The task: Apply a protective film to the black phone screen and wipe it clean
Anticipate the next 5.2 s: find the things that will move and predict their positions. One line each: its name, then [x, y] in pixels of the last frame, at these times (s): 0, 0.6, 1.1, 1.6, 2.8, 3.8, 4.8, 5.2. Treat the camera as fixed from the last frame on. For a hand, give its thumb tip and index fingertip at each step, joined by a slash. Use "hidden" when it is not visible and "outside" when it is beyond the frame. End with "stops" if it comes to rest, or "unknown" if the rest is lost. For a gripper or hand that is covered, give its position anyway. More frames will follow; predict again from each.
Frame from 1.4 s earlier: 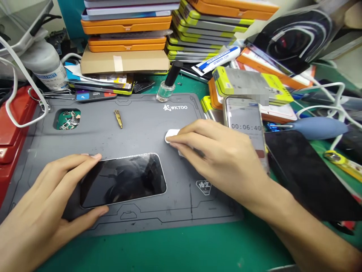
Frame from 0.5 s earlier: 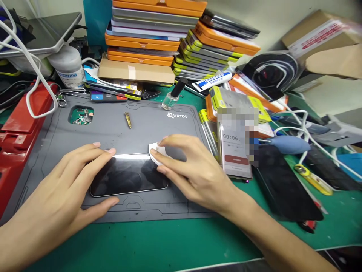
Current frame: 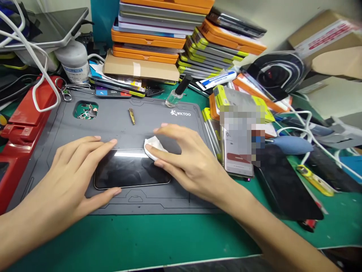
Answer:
white cleaning wipe: [154, 148] [156, 157] [156, 171] [153, 170] [131, 182] [121, 169] [126, 175] [112, 179]
left hand: [117, 184]/[116, 143] [117, 185]/[118, 144] [118, 187]/[117, 145] [118, 188]/[114, 146] [73, 152]/[97, 136] [59, 142]/[92, 136] [61, 143]/[95, 139] [62, 143]/[94, 138]
right hand: [157, 165]/[145, 154] [160, 178]/[145, 163] [158, 180]/[141, 167] [155, 180]/[138, 165] [136, 187]/[119, 168] [125, 181]/[110, 166] [132, 180]/[114, 167] [125, 177]/[104, 168]

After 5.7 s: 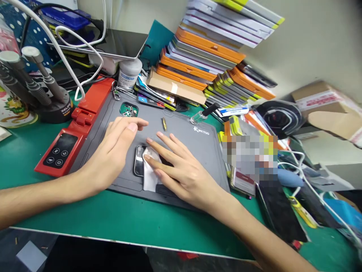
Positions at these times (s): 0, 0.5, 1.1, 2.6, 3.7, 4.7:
black-screen phone with silver frame: [155, 165] [155, 165] [155, 165] [165, 137] [172, 142] [167, 155]
white cleaning wipe: [150, 169] [142, 171] [188, 191] [217, 155] [209, 163] [203, 166]
left hand: [132, 122]/[146, 126] [131, 122]/[147, 125] [137, 125]/[146, 127] [158, 141]/[148, 135] [152, 141]/[141, 149] [155, 150]/[148, 147]
right hand: [155, 167]/[138, 156] [148, 166]/[137, 152] [201, 197]/[194, 173] [205, 146]/[202, 143] [216, 144]/[206, 155] [194, 147]/[185, 145]

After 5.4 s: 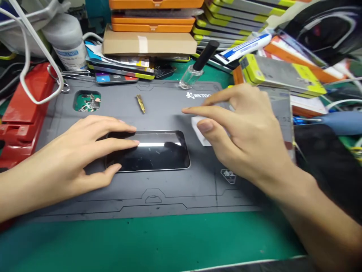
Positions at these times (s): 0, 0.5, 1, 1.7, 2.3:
white cleaning wipe: [200, 131] [199, 122] stops
right hand: [197, 122]/[183, 116] [191, 145]/[179, 139] [189, 165]/[178, 161] [187, 172]/[176, 168] [189, 172]/[177, 170]

